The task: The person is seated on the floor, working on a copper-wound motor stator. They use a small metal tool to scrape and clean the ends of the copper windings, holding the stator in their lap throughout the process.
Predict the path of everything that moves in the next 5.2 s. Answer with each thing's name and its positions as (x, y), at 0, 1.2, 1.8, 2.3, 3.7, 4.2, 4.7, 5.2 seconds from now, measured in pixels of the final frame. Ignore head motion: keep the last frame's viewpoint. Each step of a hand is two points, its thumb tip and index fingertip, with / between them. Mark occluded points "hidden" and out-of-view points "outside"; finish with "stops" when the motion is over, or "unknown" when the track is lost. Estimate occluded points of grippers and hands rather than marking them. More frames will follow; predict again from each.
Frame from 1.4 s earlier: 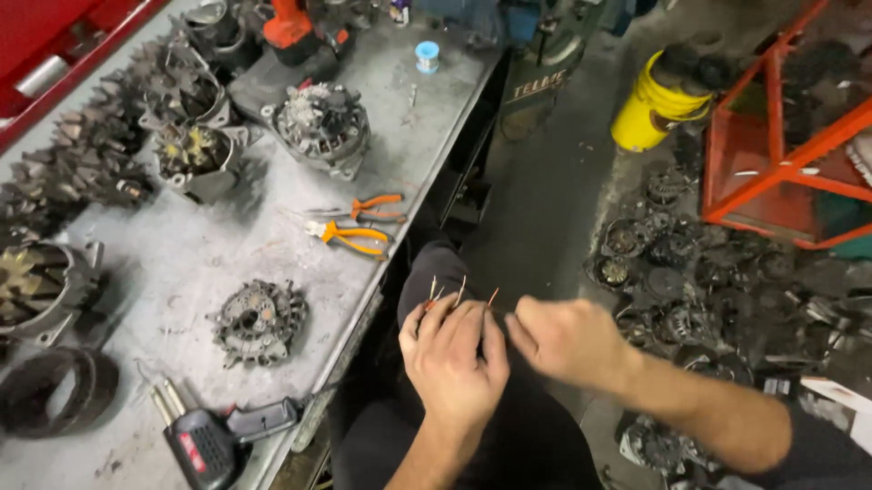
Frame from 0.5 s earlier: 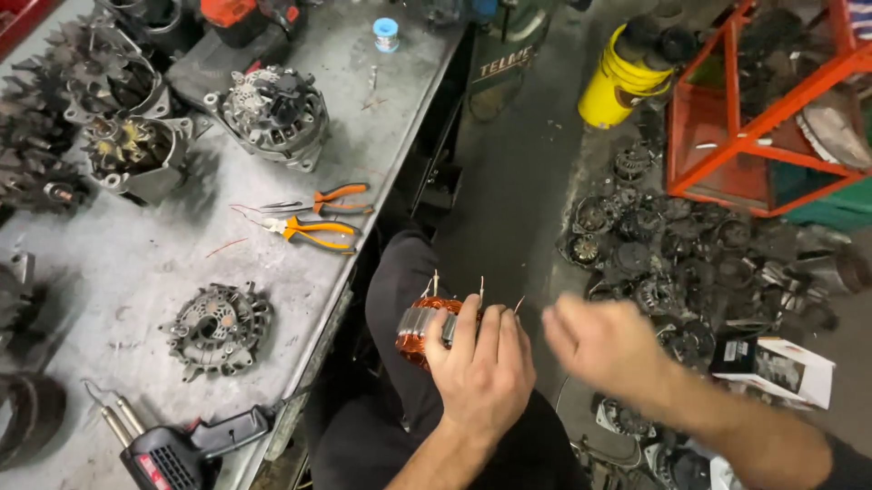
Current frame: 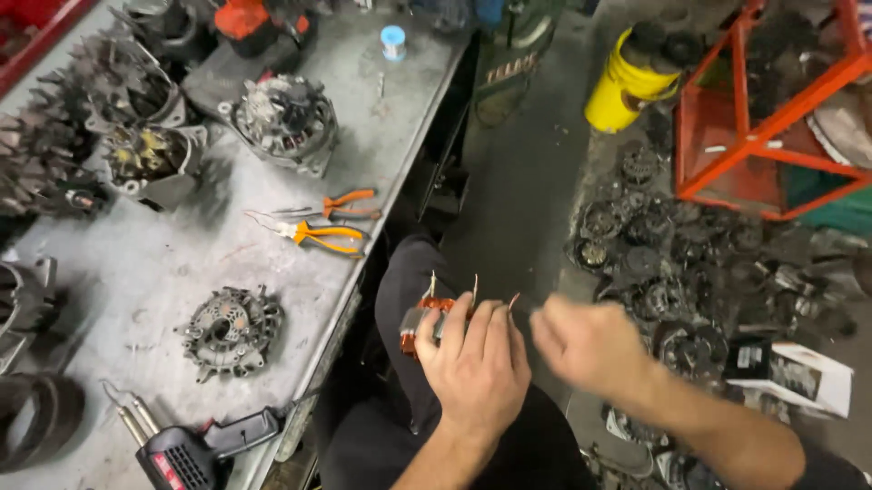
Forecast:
copper-wound stator ring: (447, 333) (447, 330) (440, 354) (460, 347) (452, 367) (456, 368) stops
small metal scraper blade: hidden (531, 300) (459, 327) (513, 285) hidden hidden (541, 297) hidden
left hand: (510, 319)/(506, 301) (511, 317)/(507, 301) (431, 317)/(439, 297) (474, 311)/(471, 303) (516, 354)/(506, 316) (521, 354)/(513, 324) (502, 345)/(502, 339) (493, 344)/(495, 335)
right hand: (540, 319)/(557, 331) (544, 314)/(562, 327) (460, 383)/(455, 315) (518, 295)/(501, 302) (560, 307)/(588, 308) (567, 308)/(595, 315) (544, 308)/(577, 314) (526, 300)/(564, 313)

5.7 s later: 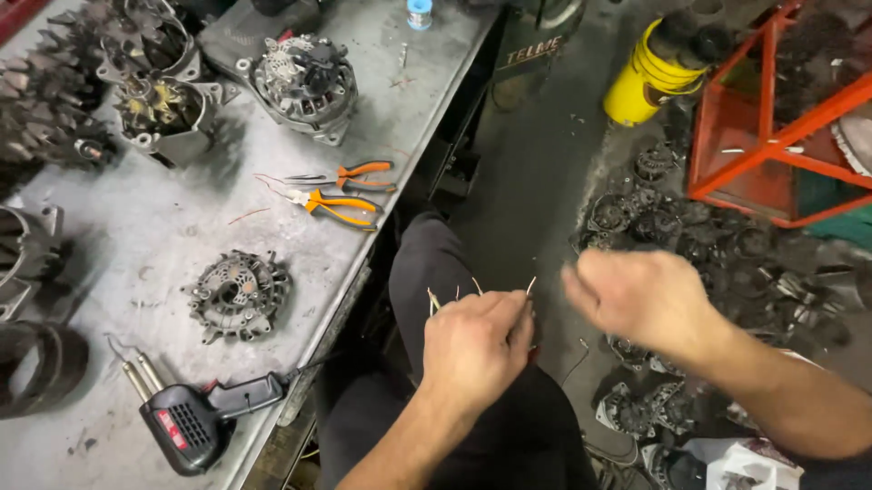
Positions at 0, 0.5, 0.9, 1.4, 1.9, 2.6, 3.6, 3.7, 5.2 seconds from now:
copper-wound stator ring: (480, 336) (474, 330) (477, 345) (485, 344) (452, 342) (438, 324) (448, 340) (450, 344) (455, 345)
small metal scraper blade: hidden hidden hidden hidden (467, 296) hidden hidden (476, 218) hidden
left hand: (523, 312)/(524, 305) (527, 312)/(521, 306) (527, 316)/(523, 303) (498, 322)/(506, 311) (432, 307)/(452, 278) (416, 274)/(419, 257) (451, 278)/(454, 268) (449, 283)/(453, 275) (458, 299)/(457, 276)
right hand: (573, 265)/(608, 284) (576, 278)/(612, 291) (564, 272)/(601, 282) (552, 255)/(580, 266) (477, 383)/(496, 310) (417, 378)/(449, 317) (473, 262)/(514, 268) (492, 226)/(530, 240) (509, 230)/(544, 246)

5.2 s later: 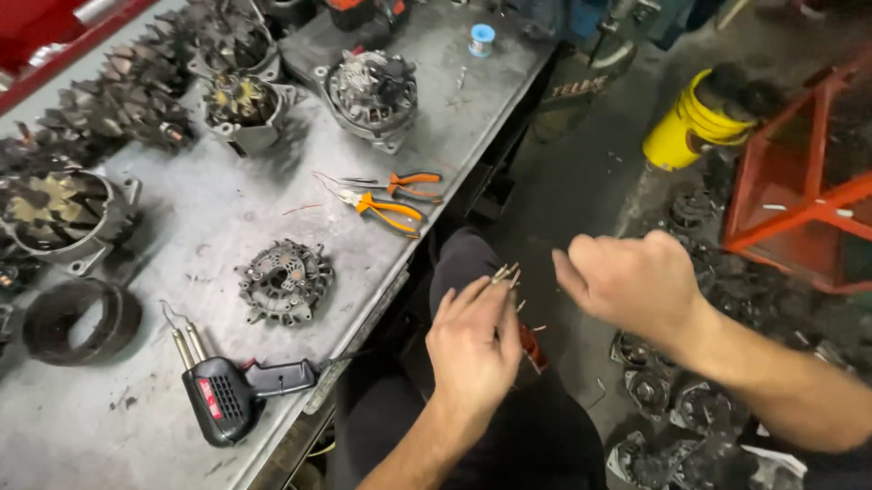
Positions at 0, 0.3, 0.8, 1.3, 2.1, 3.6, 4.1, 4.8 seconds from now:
copper-wound stator ring: (501, 347) (505, 340) (511, 343) (506, 339) (478, 324) (495, 365) (487, 350) (490, 308)
small metal scraper blade: hidden hidden hidden hidden hidden (514, 300) (555, 308) (559, 293)
left hand: (510, 304)/(511, 283) (518, 301)/(517, 275) (526, 308)/(527, 282) (527, 302)/(528, 283) (488, 278)/(494, 273) (471, 288)/(493, 271) (489, 277)/(485, 270) (499, 252)/(499, 240)
right hand: (564, 246)/(597, 265) (542, 280)/(578, 291) (551, 289)/(588, 303) (553, 279)/(584, 293) (518, 256)/(557, 263) (509, 344)/(500, 322) (521, 346)/(544, 333) (519, 323)/(535, 316)

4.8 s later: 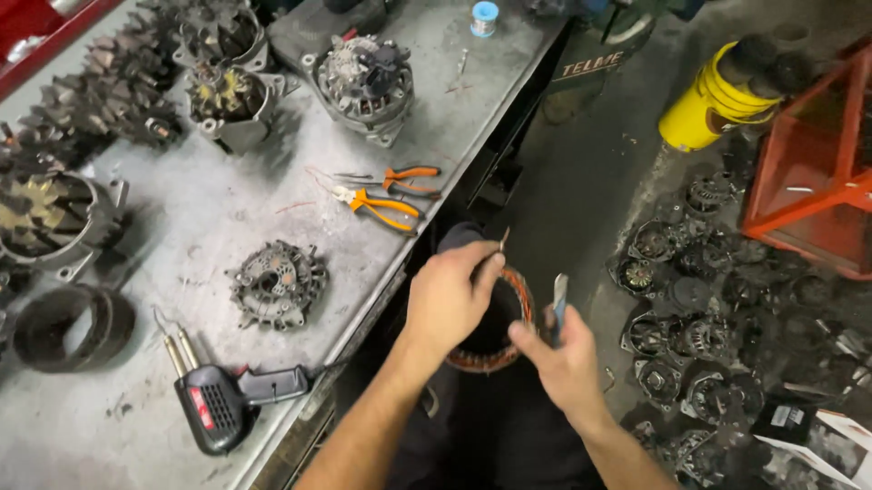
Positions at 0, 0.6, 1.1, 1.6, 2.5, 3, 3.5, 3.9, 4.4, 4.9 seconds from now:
copper-wound stator ring: (486, 320) (503, 323) (507, 326) (508, 329) (505, 319) (519, 344) (521, 347) stops
left hand: (496, 264)/(496, 249) (524, 261)/(523, 261) (524, 263)/(522, 268) (523, 266)/(524, 272) (530, 260)/(533, 253) (522, 281)/(525, 274) (522, 286)/(523, 279) (525, 286)/(526, 276) (525, 287)/(525, 280) (519, 292)/(519, 280)
right hand: (518, 333)/(535, 325) (554, 259)/(579, 266) (561, 246)/(590, 253) (564, 255)/(590, 259) (568, 242)/(599, 250) (558, 258)/(585, 256) (559, 250)/(587, 245) (556, 267)/(582, 256) (561, 270)/(590, 259) (556, 265)/(585, 253)

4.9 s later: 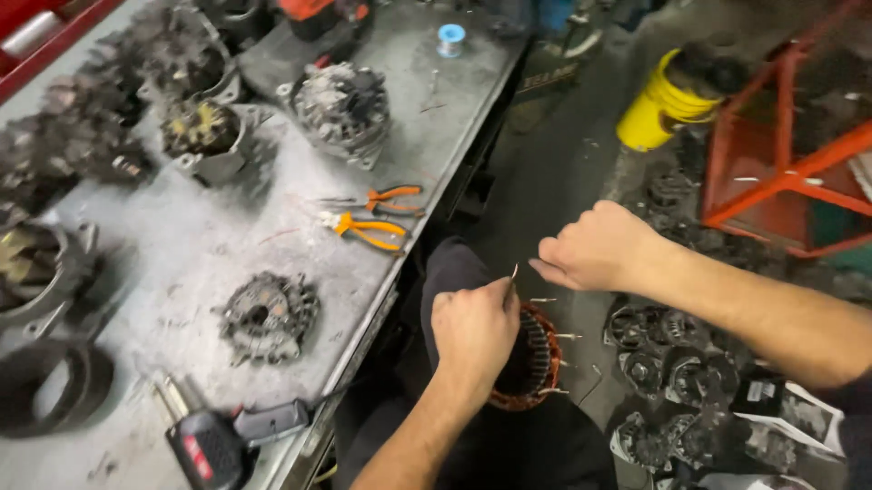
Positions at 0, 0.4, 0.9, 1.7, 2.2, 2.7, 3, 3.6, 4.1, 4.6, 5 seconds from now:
copper-wound stator ring: (518, 355) (503, 356) (491, 362) (498, 372) (504, 372) (495, 376) (477, 381) (475, 383) (463, 385) (472, 390) (462, 409)
small metal scraper blade: hidden hidden hidden hidden hidden hidden hidden hidden (523, 302) (486, 320) hidden
left hand: (511, 296)/(509, 286) (508, 294)/(511, 284) (500, 303)/(502, 292) (505, 308)/(506, 299) (509, 312)/(505, 300) (498, 316)/(500, 304) (481, 325)/(486, 310) (473, 327)/(476, 316) (453, 335)/(457, 319) (467, 335)/(469, 328) (470, 376)/(469, 376)
right hand: (545, 268)/(571, 254) (522, 280)/(547, 270) (515, 290)/(541, 278) (530, 267)/(558, 261) (528, 274)/(557, 265) (529, 279)/(560, 271) (502, 307)/(535, 299) (485, 294)/(518, 286) (525, 314)/(544, 335) (500, 324)/(500, 315) (460, 351)/(478, 331)

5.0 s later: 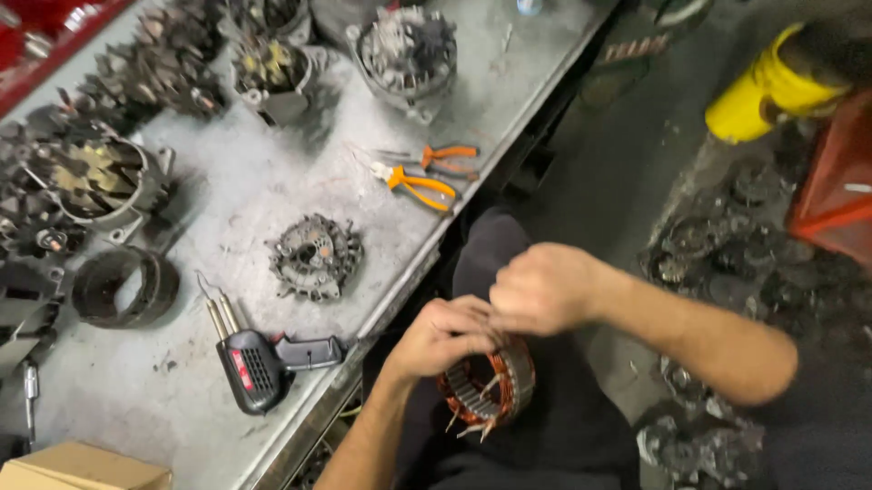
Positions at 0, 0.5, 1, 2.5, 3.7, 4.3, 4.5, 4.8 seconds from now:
small metal scraper blade: hidden hidden hidden (516, 316) (516, 314) (518, 269) (494, 292) (506, 258)
left hand: (498, 347)/(497, 347) (498, 344)/(499, 343) (504, 337)/(505, 337) (511, 333)/(517, 320) (515, 329)/(518, 317) (503, 334)/(509, 323) (497, 331)/(506, 330) (500, 341)/(509, 338)
right hand: (491, 323)/(511, 305) (508, 336)/(528, 319) (514, 323)/(538, 309) (527, 321)/(561, 313) (524, 314)/(559, 308) (529, 276)/(563, 273) (509, 299)/(542, 292) (521, 268)/(550, 264)

